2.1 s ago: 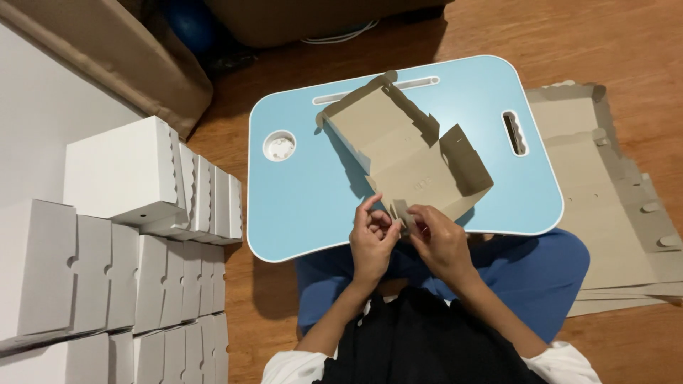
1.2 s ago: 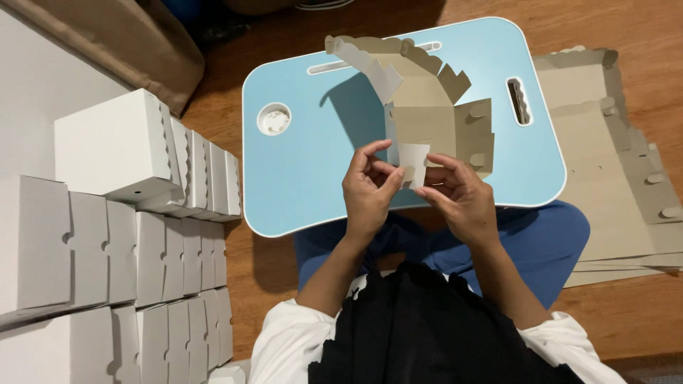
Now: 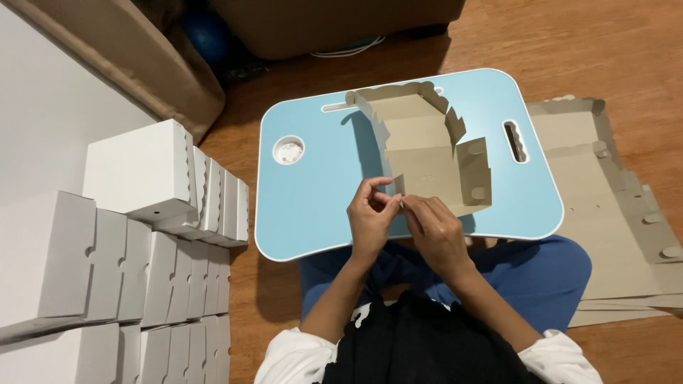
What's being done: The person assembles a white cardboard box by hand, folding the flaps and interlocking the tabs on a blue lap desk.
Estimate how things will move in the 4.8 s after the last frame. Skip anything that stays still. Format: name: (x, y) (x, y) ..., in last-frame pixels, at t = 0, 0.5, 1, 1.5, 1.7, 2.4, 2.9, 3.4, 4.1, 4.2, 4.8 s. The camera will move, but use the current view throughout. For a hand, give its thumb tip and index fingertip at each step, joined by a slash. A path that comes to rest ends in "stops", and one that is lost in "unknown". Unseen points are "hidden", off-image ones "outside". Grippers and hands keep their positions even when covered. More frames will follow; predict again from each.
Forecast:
white cardboard box with brown inside: (423, 149) (409, 152) (402, 154) (411, 168) (401, 149) (410, 157) (409, 162) (410, 160) (414, 161) stops
left hand: (400, 196)/(392, 181) (389, 196)/(380, 185) (380, 197)/(373, 186) (435, 132)/(430, 126) (453, 127)/(438, 134) (445, 167)/(448, 156) (448, 167)/(446, 168) (445, 174)/(446, 173) (454, 176)/(455, 166) (454, 175)/(455, 166) (457, 184)/(461, 169)
right hand: (405, 205)/(400, 199) (389, 223)/(376, 206) (448, 186)/(445, 176) (466, 158)/(469, 156) (451, 160)/(457, 156) (461, 173)/(454, 169) (461, 179)/(455, 174) (457, 174)/(458, 171) (457, 179)/(456, 176) (456, 179)/(456, 175) (463, 168)/(462, 170)

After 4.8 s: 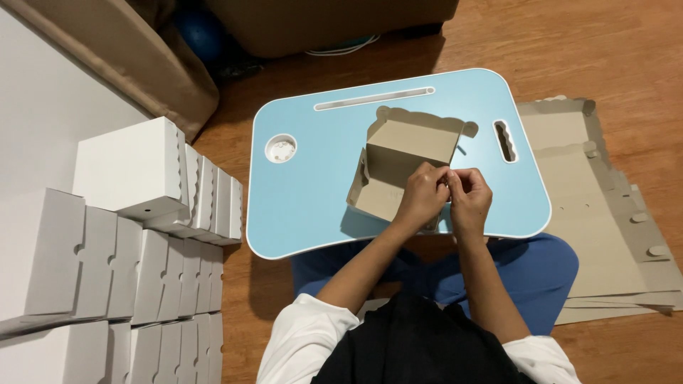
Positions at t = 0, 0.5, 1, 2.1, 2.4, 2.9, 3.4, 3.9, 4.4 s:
white cardboard box with brown inside: (403, 164) (411, 167) (404, 169) (421, 162) (427, 161) (435, 166) (436, 165) (437, 160) (438, 158)
left hand: (445, 187)/(449, 172) (379, 160)/(385, 143) (362, 165)/(361, 150) (370, 176)/(368, 173) (373, 178)/(372, 174) (378, 183)/(377, 171) (386, 181)/(380, 171) (393, 175)/(390, 162) (393, 177)/(394, 163)
right hand: (450, 171)/(449, 173) (448, 177)/(451, 174) (450, 175)/(450, 169) (379, 191)/(373, 178) (380, 171)/(366, 154) (381, 172)/(383, 175) (394, 181)/(391, 178) (404, 180)/(402, 160) (402, 178)/(412, 154)

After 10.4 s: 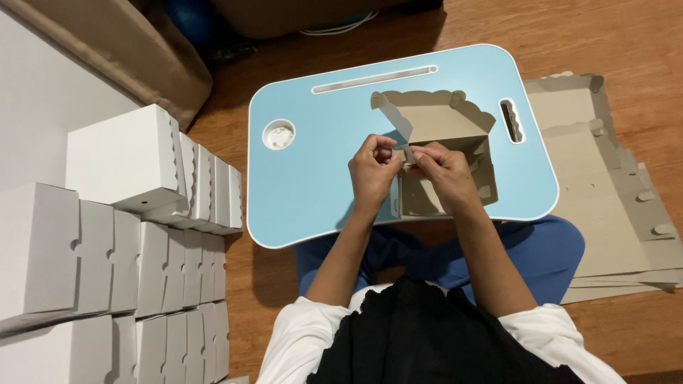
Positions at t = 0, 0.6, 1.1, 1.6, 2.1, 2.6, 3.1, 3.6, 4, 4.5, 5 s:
white cardboard box with brown inside: (444, 146) (446, 146) (442, 148) (442, 146) (455, 146) (448, 135) (440, 136) (416, 119) (384, 141) (380, 142) (372, 143)
left hand: (396, 159)/(394, 146) (399, 159)/(395, 147) (399, 157)/(394, 146) (403, 156)/(395, 143) (410, 159)/(409, 157) (415, 172)/(422, 166) (445, 171)/(443, 169) (423, 142)/(423, 143) (417, 167)/(418, 169) (412, 162)/(410, 166) (402, 151)/(403, 153)
right hand: (413, 155)/(408, 144) (408, 158)/(407, 146) (405, 159)/(402, 148) (406, 157)/(405, 147) (425, 155)/(419, 147) (455, 158)/(449, 153) (461, 169)/(459, 161) (444, 137)/(455, 135) (441, 159)/(444, 148) (439, 152)/(436, 152) (420, 152)/(418, 146)

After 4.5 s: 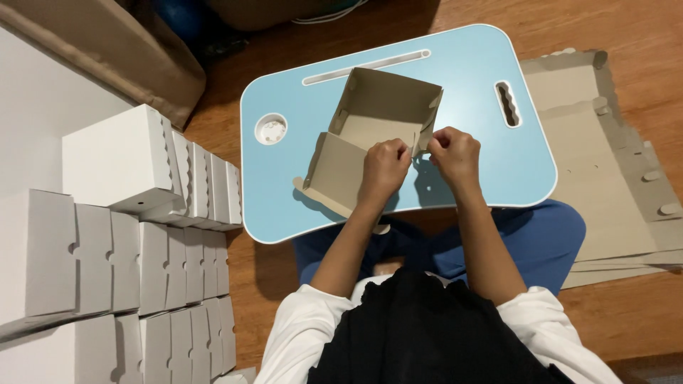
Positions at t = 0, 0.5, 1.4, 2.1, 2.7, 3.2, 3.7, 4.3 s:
white cardboard box with brown inside: (374, 133) (363, 135) (359, 135) stops
left hand: (407, 152)/(404, 157) (395, 142)/(396, 144) (393, 141)/(390, 143) (390, 142)/(390, 138) (394, 145)/(392, 142) (399, 145)/(391, 138) (393, 145)/(389, 141) (390, 143)/(386, 137)
right hand: (435, 141)/(431, 142) (413, 142)/(411, 136) (408, 136)/(405, 135) (407, 138)/(406, 137) (408, 136)/(404, 134) (405, 134)/(403, 132) (406, 139)/(405, 139) (404, 139)/(401, 139)

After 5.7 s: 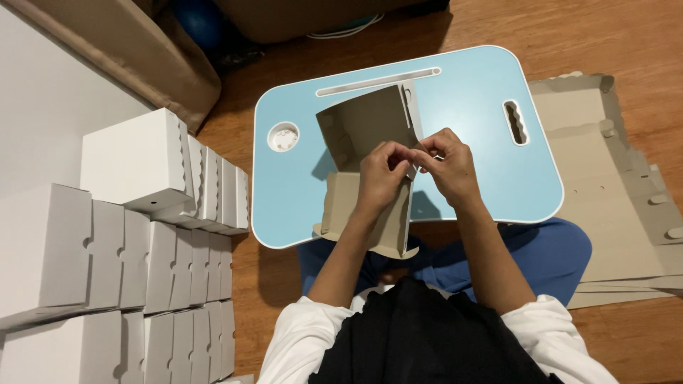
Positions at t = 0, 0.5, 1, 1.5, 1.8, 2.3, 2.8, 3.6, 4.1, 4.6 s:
white cardboard box with brown inside: (365, 158) (360, 157) (364, 159) (369, 149) (369, 147) (367, 145) (362, 141) (350, 142) stops
left hand: (411, 163)/(410, 156) (403, 159)/(401, 154) (406, 164)/(409, 158) (403, 154)/(403, 143) (410, 154)/(404, 133) (403, 153)/(398, 143) (392, 156)/(389, 150) (380, 159)/(374, 159) stops
right hand: (409, 151)/(415, 149) (408, 159)/(415, 161) (413, 161)/(425, 168) (417, 155)/(415, 154) (422, 151)/(420, 142) (419, 146)/(418, 144) (414, 145)/(414, 145) (401, 144)/(399, 149) stops

